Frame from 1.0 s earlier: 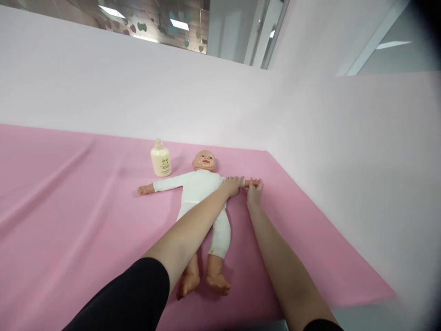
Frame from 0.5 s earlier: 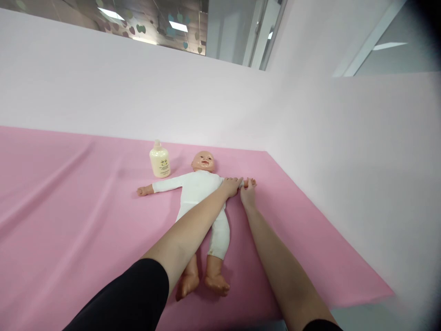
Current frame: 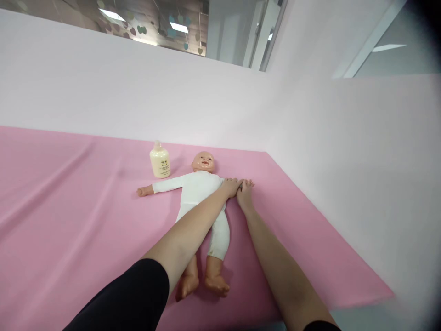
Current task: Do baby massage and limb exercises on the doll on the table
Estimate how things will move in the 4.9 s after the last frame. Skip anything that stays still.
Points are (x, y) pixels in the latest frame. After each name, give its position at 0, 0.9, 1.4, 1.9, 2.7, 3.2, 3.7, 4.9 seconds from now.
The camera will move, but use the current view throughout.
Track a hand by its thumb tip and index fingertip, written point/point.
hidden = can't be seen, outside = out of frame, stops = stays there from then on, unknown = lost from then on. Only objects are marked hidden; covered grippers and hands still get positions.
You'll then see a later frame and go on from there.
left hand: (240, 188)/(243, 181) (238, 185)/(238, 183) (236, 188)/(233, 181) (200, 185)/(200, 178) (152, 176)/(148, 176) (150, 174)/(160, 178) (160, 175)/(163, 175) (163, 178)/(164, 173)
right hand: (240, 189)/(241, 179) (239, 189)/(237, 179) (238, 191)/(239, 180) (237, 192)/(240, 179) (205, 179)/(203, 165) (162, 195)/(155, 182) (159, 192)/(153, 183) (164, 185)/(156, 180)

